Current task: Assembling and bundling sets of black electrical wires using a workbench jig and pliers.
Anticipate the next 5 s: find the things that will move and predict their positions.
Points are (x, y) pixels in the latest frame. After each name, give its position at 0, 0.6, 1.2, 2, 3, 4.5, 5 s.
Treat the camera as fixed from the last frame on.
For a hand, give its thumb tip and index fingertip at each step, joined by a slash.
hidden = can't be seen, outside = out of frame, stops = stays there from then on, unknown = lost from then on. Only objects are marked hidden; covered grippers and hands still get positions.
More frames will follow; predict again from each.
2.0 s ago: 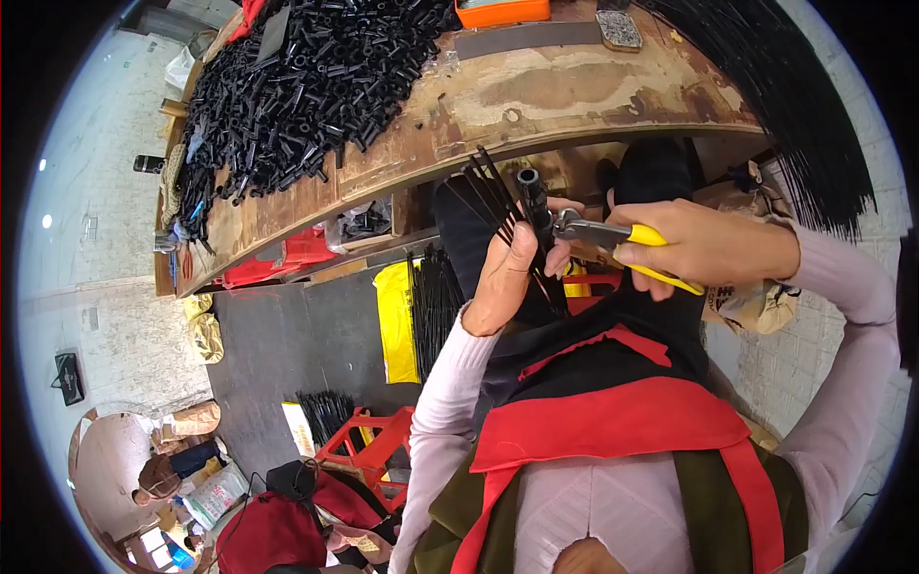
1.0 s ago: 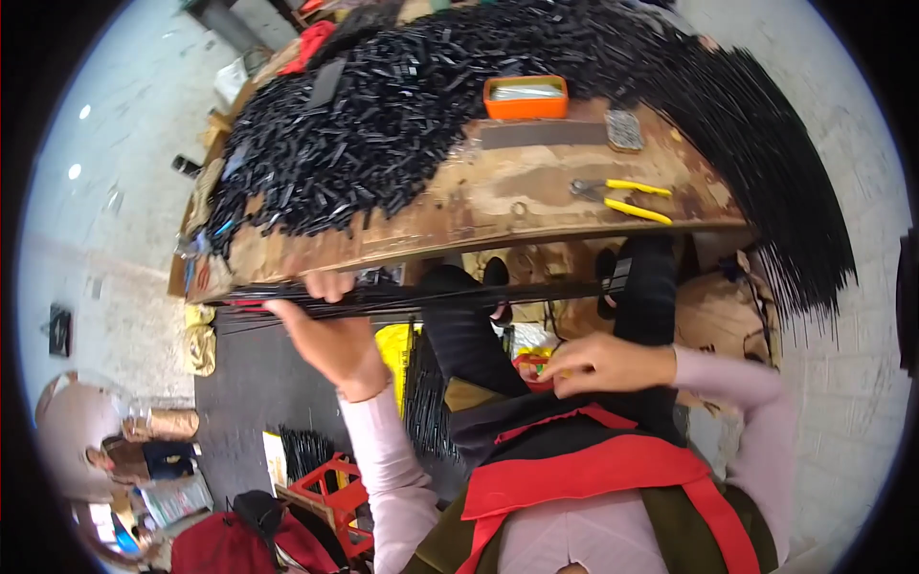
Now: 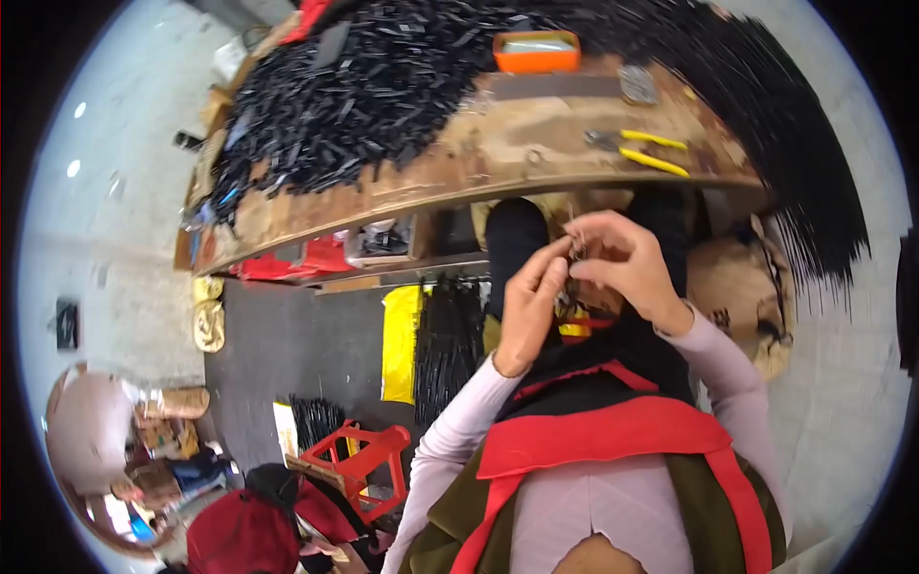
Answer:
bundle of thin black rods: (572, 280) (584, 286) (582, 287) (568, 250) (614, 254) (608, 290) (623, 303)
black plastic cap: hidden hidden hidden hidden (631, 178) (638, 232) (642, 262)
left hand: (564, 265)/(569, 244) (585, 273)/(568, 270) (574, 284)/(558, 267) (566, 229)/(567, 223) (631, 235)/(636, 203) (621, 256)/(626, 239) (629, 270)/(634, 267)
right hand: (577, 273)/(571, 229) (584, 273)/(600, 260) (597, 295)/(613, 265) (632, 152)/(624, 147) (646, 188)/(630, 173) (643, 255)/(656, 233) (660, 283)/(665, 260)

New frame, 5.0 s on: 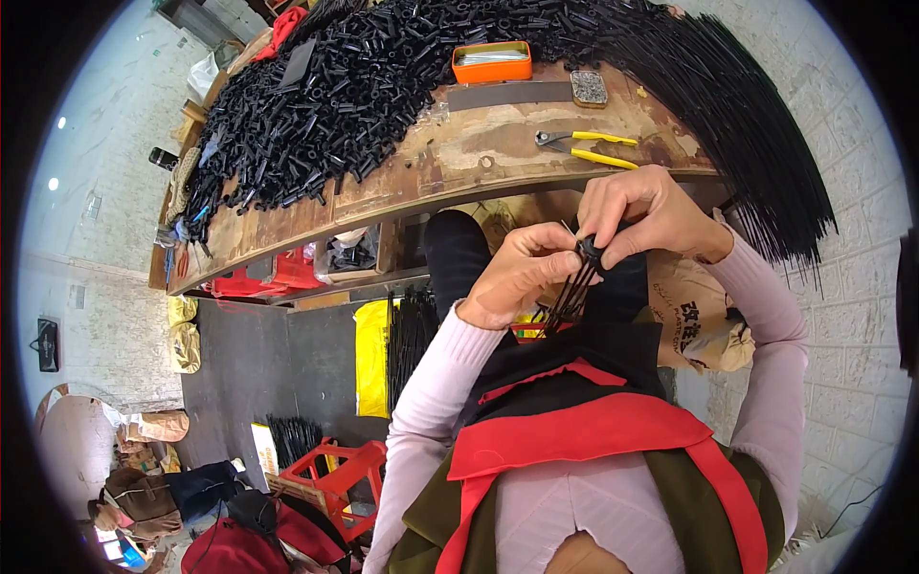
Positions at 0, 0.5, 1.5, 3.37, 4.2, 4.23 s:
yellow-handled pliers: (582, 145) (582, 145) (582, 145) (573, 138) (549, 231) (550, 233)
bundle of thin black rods: (573, 290) (570, 278) (509, 267) (495, 226) (523, 300) (523, 303)
black plastic cap: (589, 248) (582, 226) (470, 197) (473, 193) (499, 254) (500, 257)
left hand: (576, 258)/(582, 255) (560, 242)/(571, 235) (494, 223)/(456, 183) (487, 195)/(485, 178) (519, 259)/(516, 261) (519, 261)/(515, 264)
right hand: (608, 267)/(610, 243) (594, 247)/(593, 221) (508, 258)/(509, 258) (589, 174)/(593, 154) (543, 259)/(545, 220) (543, 260)/(544, 222)

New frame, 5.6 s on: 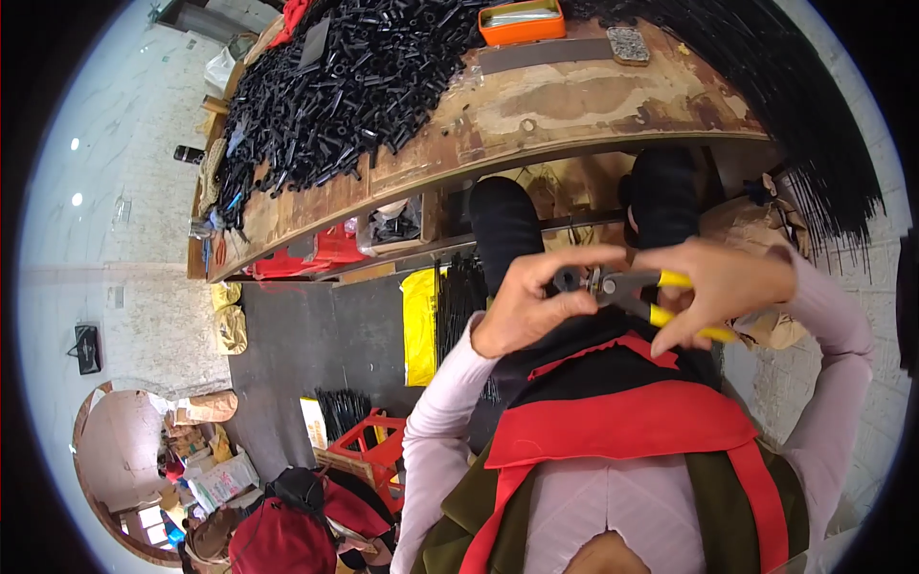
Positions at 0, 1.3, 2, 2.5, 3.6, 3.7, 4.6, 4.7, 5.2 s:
yellow-handled pliers: (653, 296) (659, 248) (624, 249) (628, 239) (648, 19) (650, 18) (639, 151) (643, 157) (645, 166)
bundle of thin black rods: (589, 287) (606, 252) (570, 266) (570, 246) (569, 239) (570, 249) (568, 263) (574, 266) (582, 268)
black plastic cap: (569, 278) (582, 224) (551, 233) (548, 230) (558, 213) (558, 220) (563, 193) (573, 195) (582, 198)
left hand: (595, 300)/(606, 251) (619, 247)/(615, 204) (580, 248)/(576, 234) (572, 234)/(566, 221) (582, 212)/(587, 198) (582, 221)/(587, 204) (560, 197)/(584, 163) (567, 199)/(592, 163) (577, 202)/(600, 163)
right hand: (652, 328)/(627, 278) (680, 273)/(664, 237) (632, 267)/(619, 248) (627, 246)/(634, 231) (635, 33)/(643, 42) (635, 28)/(640, 36) (610, 175)/(604, 185) (613, 178)/(609, 192) (613, 188)/(610, 203)

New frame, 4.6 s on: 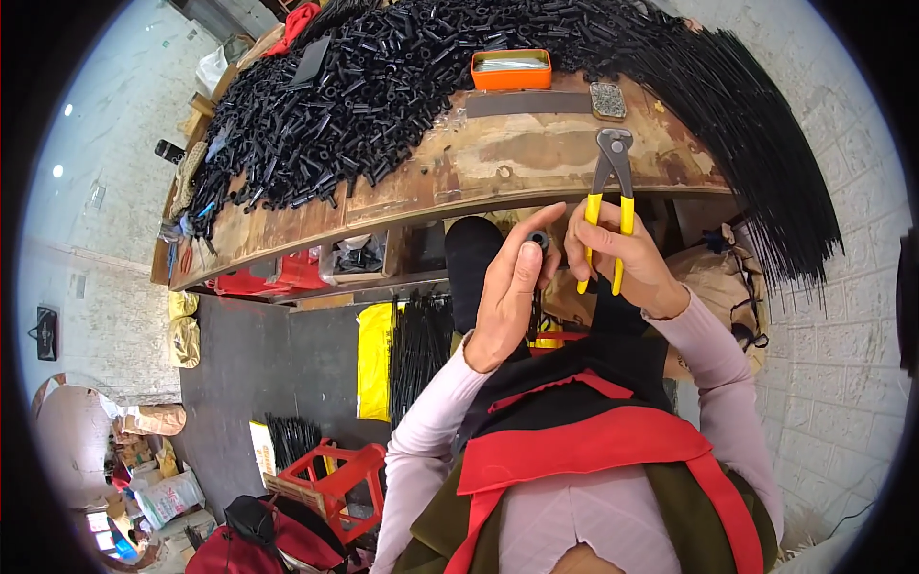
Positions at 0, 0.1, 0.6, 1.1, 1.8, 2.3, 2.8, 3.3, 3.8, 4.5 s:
yellow-handled pliers: (610, 204) (613, 209) (615, 218) (614, 226) (604, 247) (602, 278) (614, 293) (633, 298) (589, 168) (589, 156)
bundle of thin black rods: (537, 304) (543, 307) (550, 309) (548, 311) (535, 307) (531, 306) (535, 304) (542, 312) (271, 302) hidden
black plastic cap: (537, 240) (546, 241) (554, 245) (553, 247) (542, 247) (535, 240) (537, 255) (547, 265) hidden hidden
left hand: (536, 243)/(558, 212) (542, 246)/(565, 212) (551, 249)/(573, 213) (557, 251)/(572, 213) (530, 244)/(565, 207) (526, 240)/(556, 256) (526, 256)/(550, 271) (542, 270)/(562, 282) unknown
right hand: (581, 225)/(574, 234) (584, 227)/(579, 240) (584, 237)/(579, 251) (580, 240)/(579, 254) (565, 255)/(570, 229) (602, 297)/(595, 294) (598, 307)/(613, 333) (620, 317)/(629, 329) (597, 189)/(585, 175) (642, 197)/(631, 177)

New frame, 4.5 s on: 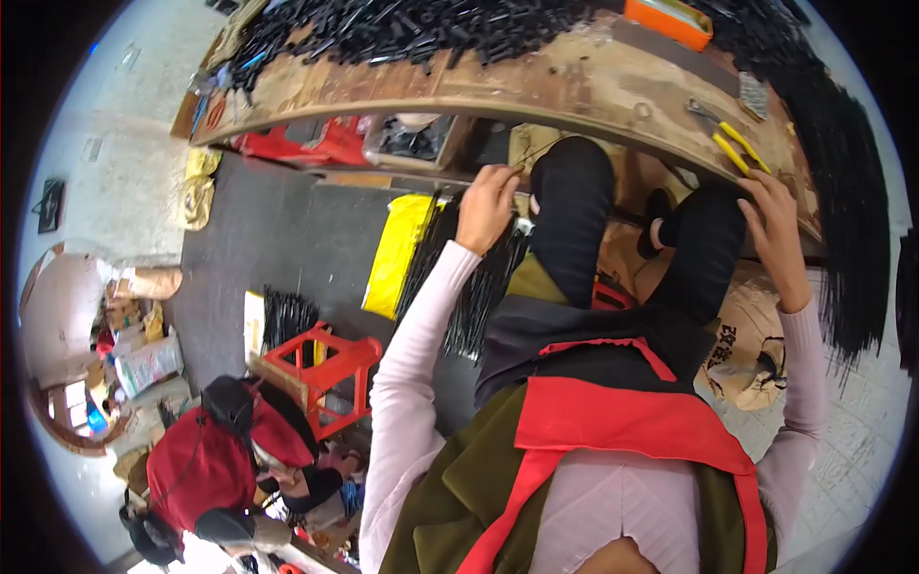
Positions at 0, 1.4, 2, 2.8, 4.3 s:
bundle of thin black rods: hidden hidden (844, 163) (856, 148) hidden
left hand: (513, 182)/(515, 171) (703, 326)/(703, 323) (670, 333)/(678, 327) (683, 341)/(688, 336) (684, 357)/(691, 353)
right hand: (749, 203)/(746, 179) (815, 191)/(824, 183) (843, 163)/(851, 172) (844, 142)/(846, 147) unknown

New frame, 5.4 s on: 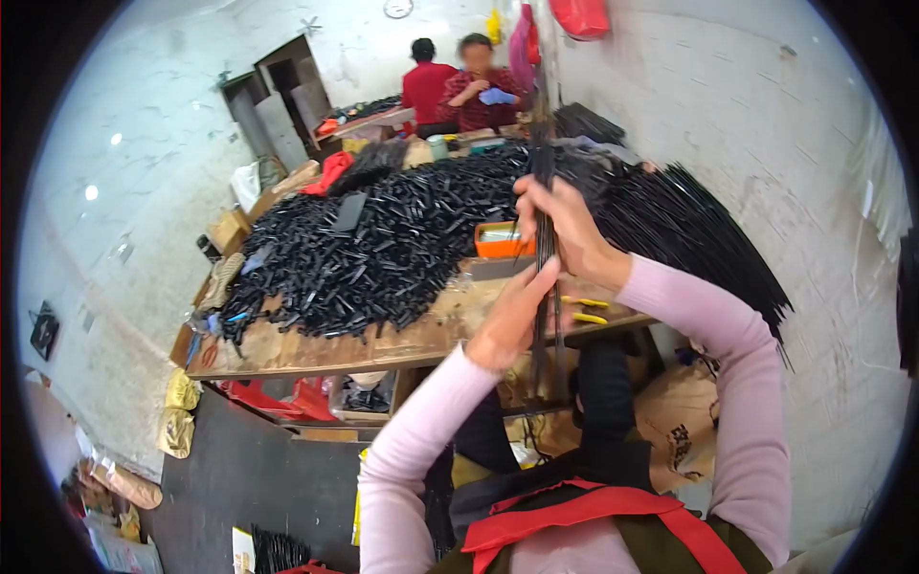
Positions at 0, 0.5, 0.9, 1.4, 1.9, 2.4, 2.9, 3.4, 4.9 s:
bundle of thin black rods: (544, 237) (482, 260) (527, 290) (528, 286) (535, 290) (525, 345) (513, 302) (514, 303) (508, 290)
left hand: (551, 260)/(565, 267) (493, 336)/(507, 328) (521, 324)/(558, 328) (524, 304)/(552, 305) (529, 307)/(553, 308) (497, 290)/(534, 298) (501, 330)/(499, 309) (497, 293)/(497, 273) (513, 311)/(515, 299)
right hand: (530, 183)/(522, 191) (467, 136)/(454, 151) (516, 207)/(495, 217) (521, 235)/(492, 237) (526, 251)/(498, 256) (532, 406)/(523, 405) (511, 343)/(500, 331) (511, 349)/(502, 343) (515, 266)/(510, 264)

